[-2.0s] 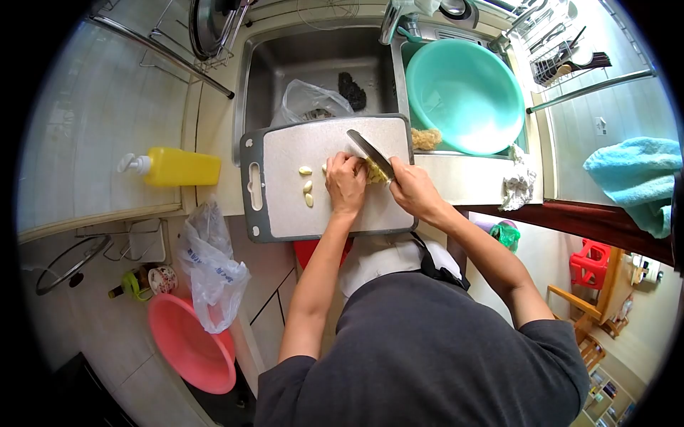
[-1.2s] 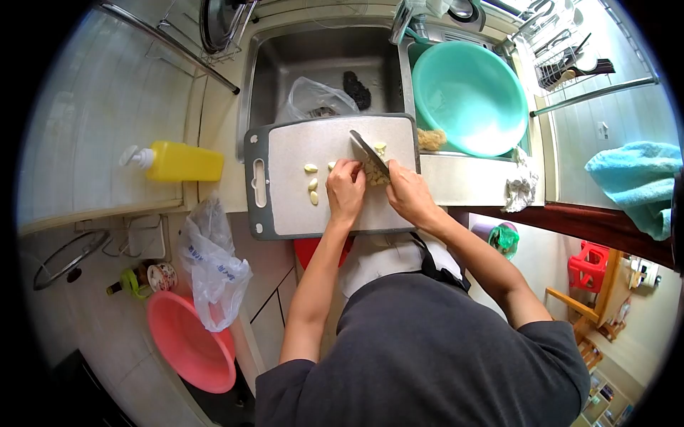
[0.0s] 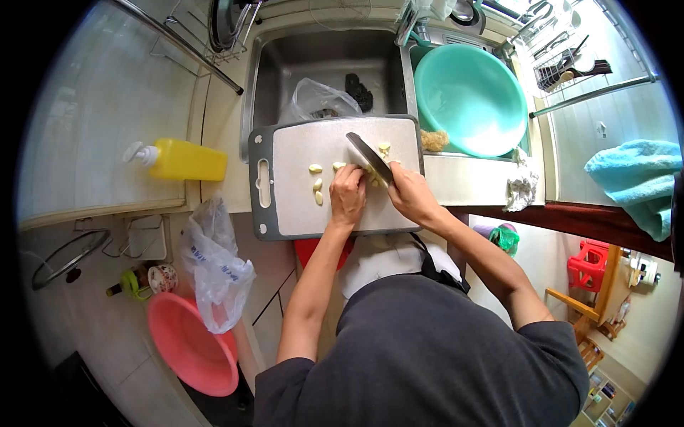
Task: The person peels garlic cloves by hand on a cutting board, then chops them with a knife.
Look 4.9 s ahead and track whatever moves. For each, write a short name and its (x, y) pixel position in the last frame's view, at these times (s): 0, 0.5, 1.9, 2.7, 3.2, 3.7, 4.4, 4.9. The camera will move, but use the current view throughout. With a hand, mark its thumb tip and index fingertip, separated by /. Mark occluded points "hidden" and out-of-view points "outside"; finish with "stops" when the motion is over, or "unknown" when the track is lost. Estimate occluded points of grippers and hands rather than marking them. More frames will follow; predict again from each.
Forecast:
left hand: (363, 176)/(365, 170) (357, 176)/(357, 172) (360, 174)/(362, 168) (360, 198)/(354, 189) (364, 181)/(363, 176) (367, 180)/(367, 178) (366, 178)/(366, 174) (357, 186)/(356, 183)
right hand: (392, 184)/(393, 174) (387, 186)/(387, 176) (408, 179)/(406, 172) (400, 188)/(400, 180) (403, 192)/(403, 182) (396, 188)/(397, 180) stops

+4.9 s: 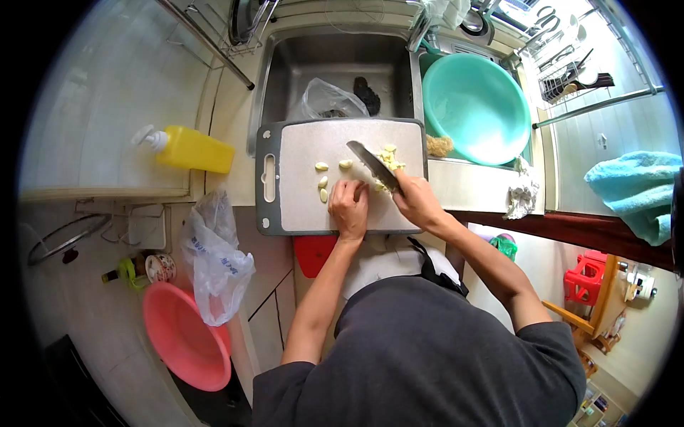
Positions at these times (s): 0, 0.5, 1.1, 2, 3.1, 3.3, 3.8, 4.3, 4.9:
kitchen knife: (377, 168) (372, 169) (390, 159) (368, 167) (369, 164) (369, 164) (367, 166) (380, 156) (374, 166)
peeled garlic clove: (345, 164) (345, 164) (351, 169) (360, 176) hidden hidden hidden hidden hidden
left hand: (363, 185)/(361, 182) (357, 195)/(354, 195) (366, 180)/(363, 176) (360, 184)/(363, 177) (363, 183)/(365, 177) (363, 184)/(365, 179) (363, 183)/(366, 178) (320, 171)/(315, 162) (356, 184)/(357, 171)
right hand: (397, 191)/(397, 181) (399, 168)/(400, 165) (403, 177)/(408, 178) (391, 182)/(393, 180) (391, 178)/(393, 177) (390, 180)/(394, 178) (389, 181)/(391, 179) (399, 174)/(402, 172) (393, 186)/(396, 184)

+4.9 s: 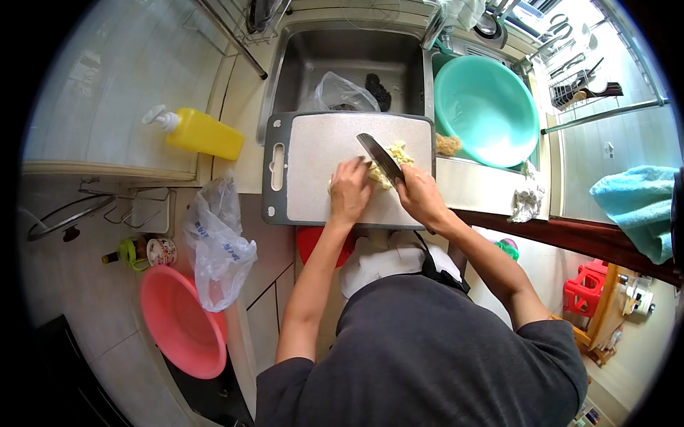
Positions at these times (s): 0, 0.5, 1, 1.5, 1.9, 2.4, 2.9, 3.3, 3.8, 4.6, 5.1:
kitchen knife: (383, 159) (379, 162) (385, 160) (377, 159) (371, 162) (369, 163) (375, 152) (367, 162) (371, 163) (365, 168) (367, 172)
left hand: (364, 176)/(366, 164) (373, 181)/(367, 174) (372, 178)/(368, 173) (373, 181)/(373, 175) (370, 177)/(368, 170) (351, 180)/(348, 173) (367, 177)/(367, 171) (365, 178)/(367, 172) (368, 180)/(370, 174) (367, 185)/(367, 179) (355, 186)/(355, 176)

